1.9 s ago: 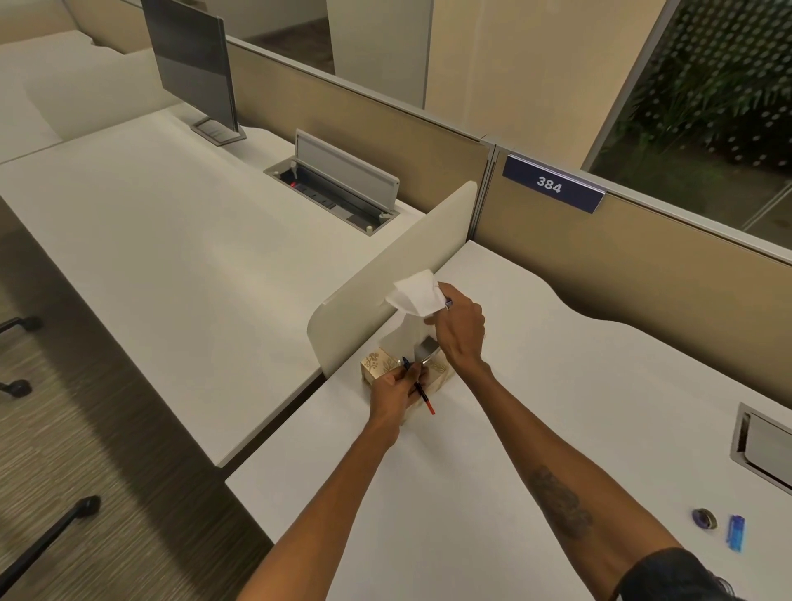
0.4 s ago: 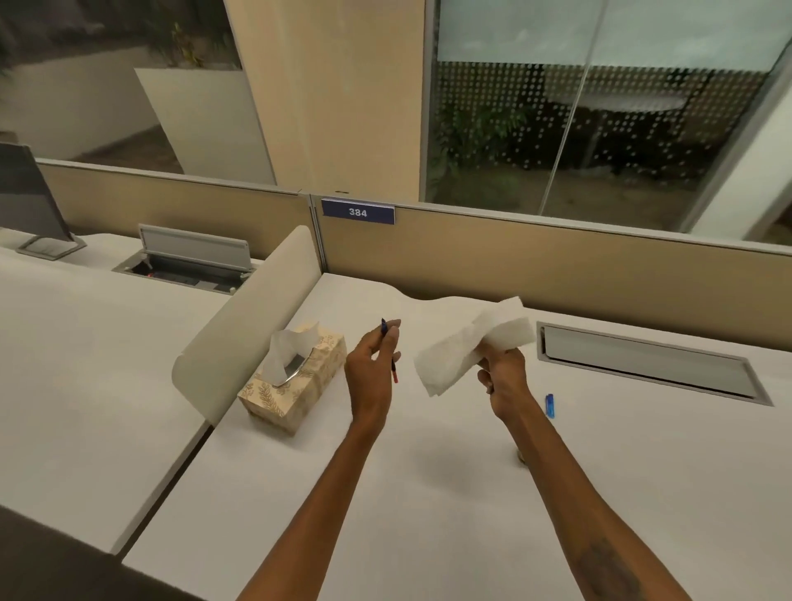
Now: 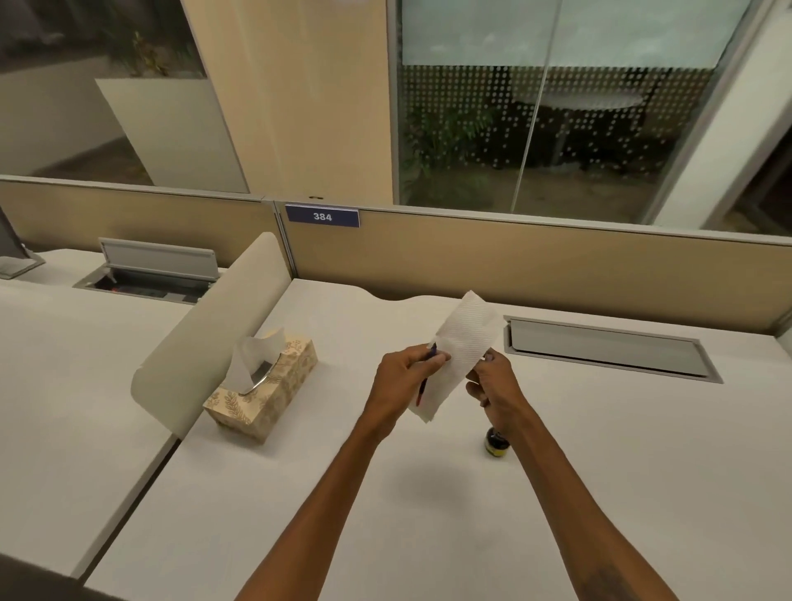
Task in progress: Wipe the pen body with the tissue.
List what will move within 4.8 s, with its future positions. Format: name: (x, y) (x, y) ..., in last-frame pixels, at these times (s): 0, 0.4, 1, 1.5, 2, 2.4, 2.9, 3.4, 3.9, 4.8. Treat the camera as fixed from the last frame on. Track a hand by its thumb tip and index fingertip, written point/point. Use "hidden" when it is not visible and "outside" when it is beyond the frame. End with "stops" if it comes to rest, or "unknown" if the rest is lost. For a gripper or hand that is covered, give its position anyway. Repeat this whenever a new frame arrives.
white tissue: (455, 351) (484, 352) (520, 394) (535, 373) (527, 375) (519, 378) (523, 369) (532, 367) stops
blue pen nib section with red-ended ink converter: (426, 374) (453, 374) (506, 379) (501, 361) (507, 367) (503, 369) (504, 362) (511, 372) (517, 381) (505, 379)
silver-blue pen barrel: hidden (520, 336) (556, 387) (586, 373) (548, 401) (543, 401) (561, 402) (564, 408) (567, 396) (569, 396)
left hand: (444, 355)/(442, 346) (469, 354)/(466, 349) (520, 357)/(525, 360) (513, 345)/(520, 339) (525, 355)/(511, 350) (516, 351)/(510, 348) (519, 346)/(511, 341) (530, 353)/(526, 352) (525, 353)/(537, 346) (528, 360)/(524, 357)
right hand: (467, 354)/(460, 353) (525, 342)/(506, 340) (520, 391)/(528, 346) (553, 355)/(549, 357) (541, 348)/(526, 347) (536, 343)/(512, 347) (538, 351)/(517, 345) (545, 343)/(533, 340) (543, 335)/(541, 331) (544, 345)/(541, 345)

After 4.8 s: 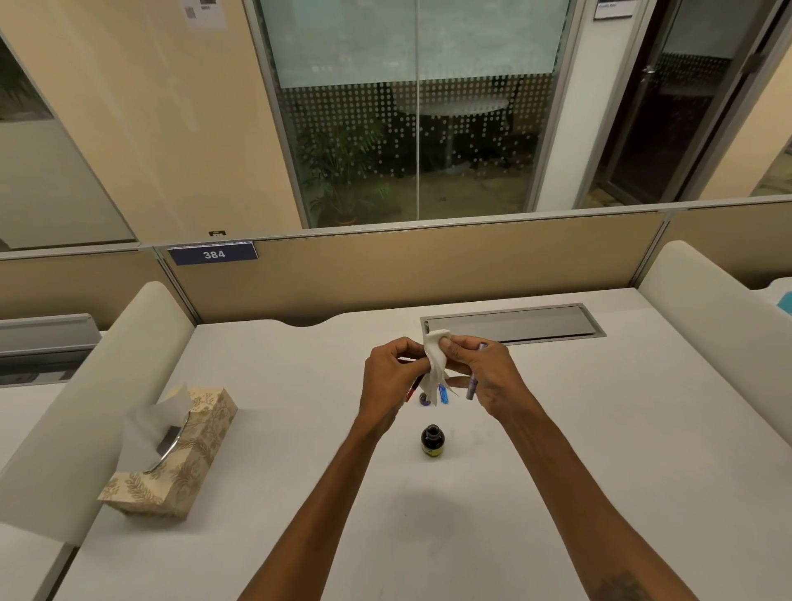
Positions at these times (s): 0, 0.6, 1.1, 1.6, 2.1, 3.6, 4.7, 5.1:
white tissue: (436, 363) (434, 364) (443, 355) (431, 359) (441, 348) (444, 344) (455, 340) (424, 349)
blue pen nib section with red-ended ink converter: (415, 383) (422, 370) (428, 360) (422, 348) (425, 360) (423, 370) (429, 370) (432, 336)
silver-blue pen barrel: (473, 384) (481, 349) (482, 342) (477, 387) (485, 367) (485, 358) (508, 338) (477, 376)
left hand: (431, 360)/(428, 357) (427, 356)/(415, 349) (432, 343)/(414, 318) (426, 344)/(419, 329) (434, 345)/(417, 318) (442, 346)/(416, 303) (438, 355)/(415, 316) (430, 324)/(426, 311)
right hand: (442, 342)/(441, 343) (445, 339)/(447, 338) (448, 332)/(448, 322) (444, 328)/(437, 341) (450, 330)/(447, 328) (446, 331)/(456, 309) (467, 325)/(474, 314) (449, 345)/(446, 339)

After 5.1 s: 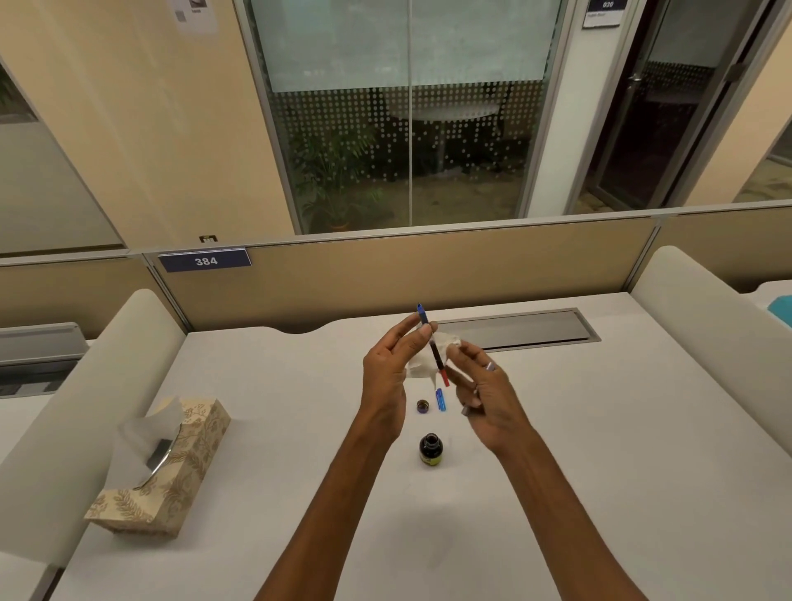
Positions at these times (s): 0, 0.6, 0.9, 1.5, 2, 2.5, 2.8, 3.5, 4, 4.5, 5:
white tissue: (424, 359) (414, 383) (409, 396) (400, 387) (395, 381) (399, 377) (400, 377) (410, 387) (413, 389) (416, 391) (418, 393)
blue pen nib section with red-ended ink converter: (433, 346) (438, 349) (424, 347) (412, 342) (407, 339) (411, 335) (412, 336) (413, 335) stops
silver-blue pen barrel: (479, 387) (452, 403) (451, 398) (458, 388) (449, 365) (451, 360) (450, 363) (439, 355) (436, 347) stops
left hand: (431, 334)/(426, 321) (435, 337)/(428, 327) (415, 333)/(410, 322) (400, 336)/(398, 323) (394, 332)/(394, 322) (397, 329)/(397, 319) (398, 330)/(398, 321) (412, 338)/(412, 329) (416, 340)/(417, 332) (417, 341)/(421, 332) (422, 342)/(427, 333)
right hand: (450, 355)/(447, 348) (415, 378)/(428, 364) (411, 375)/(433, 364) (453, 377)/(445, 368) (454, 372)/(451, 364) (454, 366)/(450, 359) (453, 368)/(450, 361) (447, 362)/(447, 355) (452, 356)/(450, 345) (451, 353)/(447, 358) (449, 354)/(445, 359)

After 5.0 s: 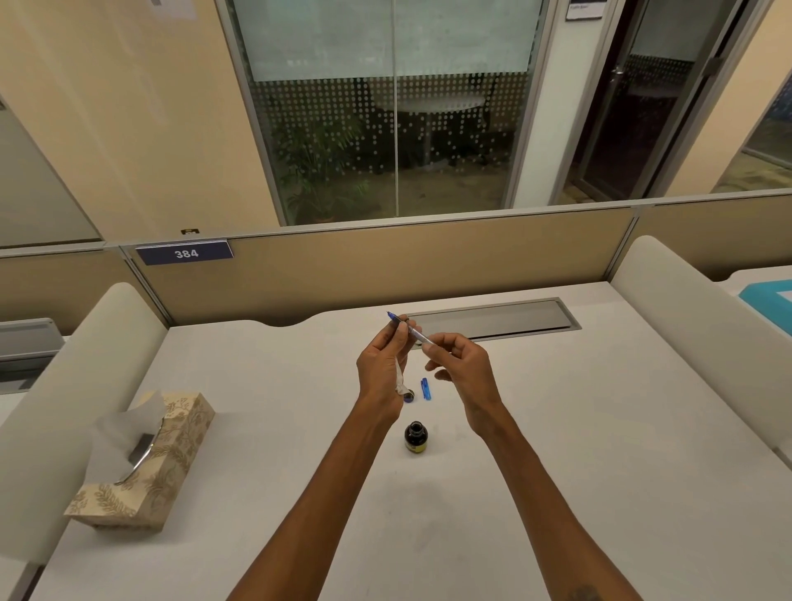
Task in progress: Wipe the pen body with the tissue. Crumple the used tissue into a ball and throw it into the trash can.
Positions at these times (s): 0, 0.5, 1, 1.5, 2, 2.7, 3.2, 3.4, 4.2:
white tissue: (401, 380) (398, 378) (397, 379) (396, 381) (400, 384) (400, 408) (389, 442) (385, 451) (378, 449)
blue pen nib section with red-ended ink converter: (396, 318) (397, 318) (398, 319) (393, 321) (399, 321) (423, 347) (437, 402) (438, 421) (433, 423)
silver-blue pen barrel: (421, 336) (421, 336) (420, 340) (420, 337) (419, 341) (433, 367) (442, 419) (443, 438) (438, 438)
left hand: (404, 331)/(409, 321) (403, 329)/(409, 320) (403, 331)/(408, 321) (401, 333)/(406, 323) (406, 336)/(409, 324) (412, 358)/(409, 351) (401, 395)/(401, 386) (396, 403)/(397, 395) (391, 405)/(391, 395)
right hand: (431, 342)/(426, 347) (436, 337)/(422, 355) (434, 340)/(424, 351) (428, 347)/(438, 334) (436, 345)/(426, 345) (435, 377)/(439, 375) (446, 437)/(447, 436) (448, 453)/(448, 453) (441, 449)/(444, 450)

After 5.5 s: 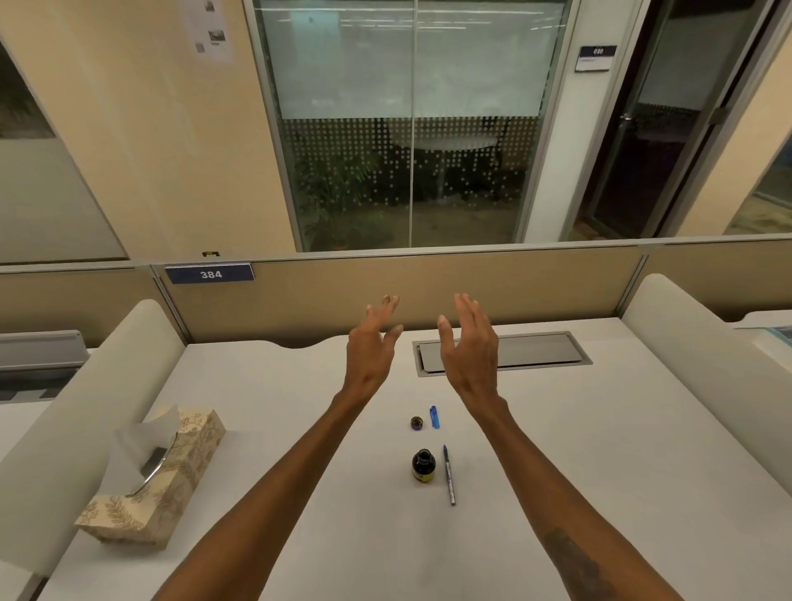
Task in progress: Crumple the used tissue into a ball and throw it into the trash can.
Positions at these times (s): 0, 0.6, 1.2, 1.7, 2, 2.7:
white tissue: hidden (386, 340) (408, 333) (403, 339) (388, 361) (209, 474)
left hand: (399, 326)/(392, 295) (382, 307)/(373, 287) (402, 319)/(411, 311) (399, 341)/(397, 328) (381, 364)/(380, 360) (189, 496)/(193, 469)
right hand: (442, 321)/(458, 298) (387, 351)/(386, 330) (412, 331)/(411, 322) (407, 353)/(406, 328) (389, 369)/(382, 354) (202, 483)/(200, 471)

